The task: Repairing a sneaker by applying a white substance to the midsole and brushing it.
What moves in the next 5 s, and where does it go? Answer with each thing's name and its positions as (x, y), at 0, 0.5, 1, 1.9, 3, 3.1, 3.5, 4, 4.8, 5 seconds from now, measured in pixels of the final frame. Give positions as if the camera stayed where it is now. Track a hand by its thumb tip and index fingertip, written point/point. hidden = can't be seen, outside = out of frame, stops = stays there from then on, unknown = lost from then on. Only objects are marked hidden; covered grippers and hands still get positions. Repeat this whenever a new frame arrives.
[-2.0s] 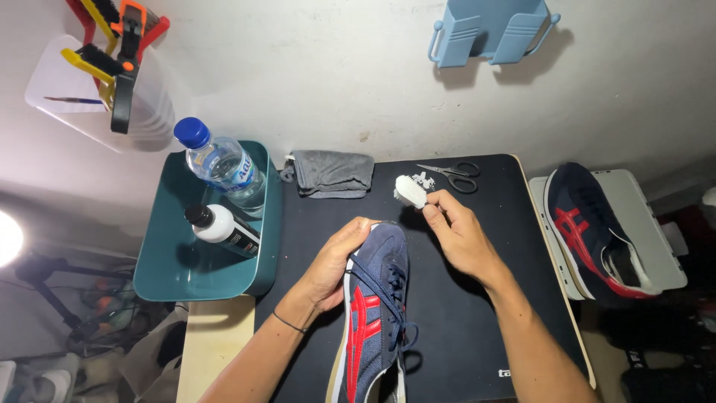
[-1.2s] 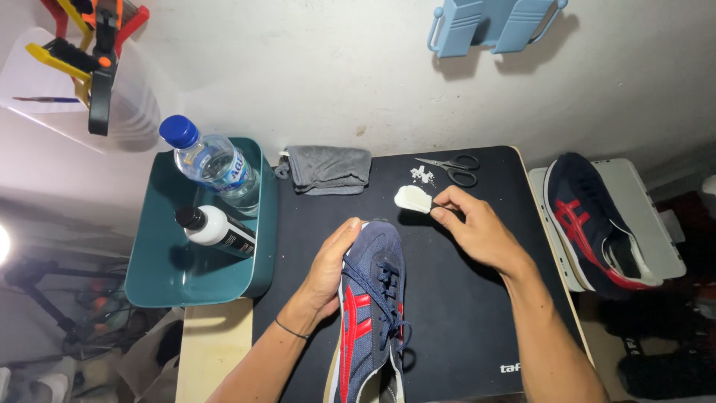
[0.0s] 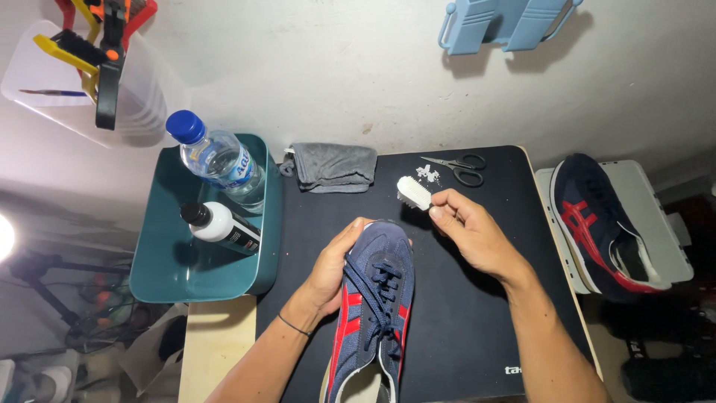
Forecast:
navy sneaker with red stripes: (371, 313) (370, 313) (369, 316) (393, 319) (391, 309) (393, 310) (396, 313) (404, 317) stops
small white brush: (414, 194) (410, 200) (418, 184) (434, 198) (433, 275) (453, 260) (432, 195) (417, 234) (415, 250) (423, 227)
left hand: (368, 217)/(390, 223) (378, 217)/(397, 222) (379, 222)/(398, 225) (393, 289)/(406, 221) (382, 268)/(382, 214) (379, 266)/(384, 223) (381, 258)/(391, 228) (418, 310)/(383, 201) (413, 309)/(401, 200) (416, 309)/(405, 201)
right hand: (432, 210)/(422, 210) (433, 207)/(430, 196) (435, 199)/(428, 196) (398, 231)/(399, 234) (411, 295)/(420, 285) (419, 274)/(431, 277) (442, 214)/(432, 201) (440, 220)/(435, 222) (428, 229)/(439, 222) (443, 208)/(451, 204)

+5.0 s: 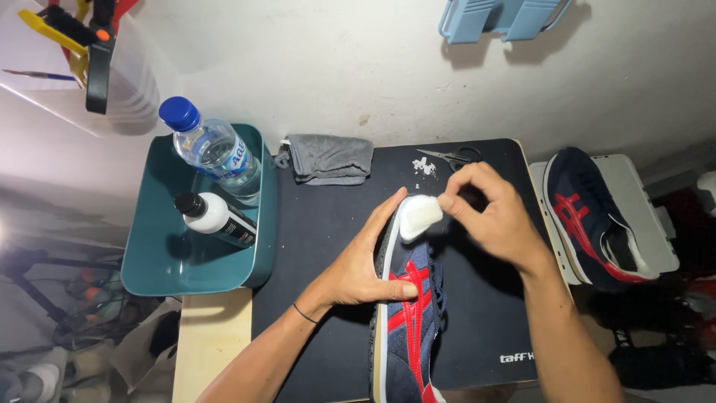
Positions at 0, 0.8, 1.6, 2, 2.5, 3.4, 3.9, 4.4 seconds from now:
navy sneaker with red stripes: (406, 302) (406, 303) (409, 306) (404, 308) (399, 305) (386, 298) (387, 312) (389, 312)
small white brush: (421, 217) (410, 261) (426, 201) (431, 190) (421, 218) (436, 187) (429, 233) (418, 262)
left hand: (415, 298)/(403, 192) (419, 300)/(406, 190) (421, 300)/(407, 194) (415, 298)/(404, 194) (409, 293)/(401, 195) (401, 288)/(397, 195) (404, 303)/(402, 203) (394, 248)/(410, 204)
right hand: (442, 199)/(449, 195) (421, 238)/(434, 233) (440, 189)/(444, 191) (450, 180)/(452, 183) (430, 199)/(434, 201) (458, 177)/(466, 178) (439, 210)/(447, 211) (427, 234)/(440, 235)

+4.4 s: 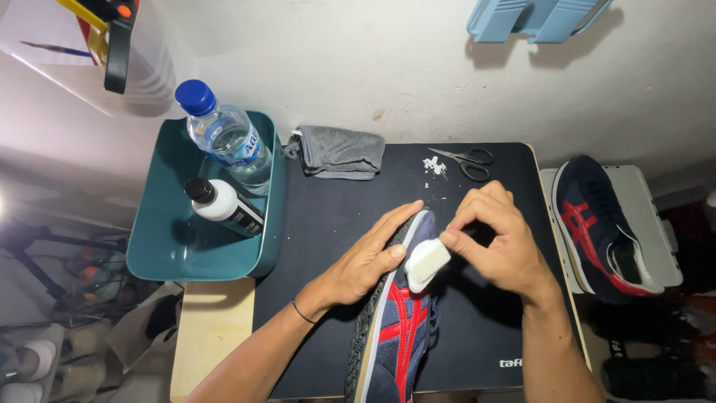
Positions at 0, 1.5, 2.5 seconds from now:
small white brush: (426, 263) (396, 281) (440, 207)
left hand: (404, 248)/(422, 204) (393, 223)/(425, 203) (404, 305)/(421, 203)
right hand: (438, 235)/(450, 237) (408, 251)/(421, 252) (464, 190)/(472, 201)

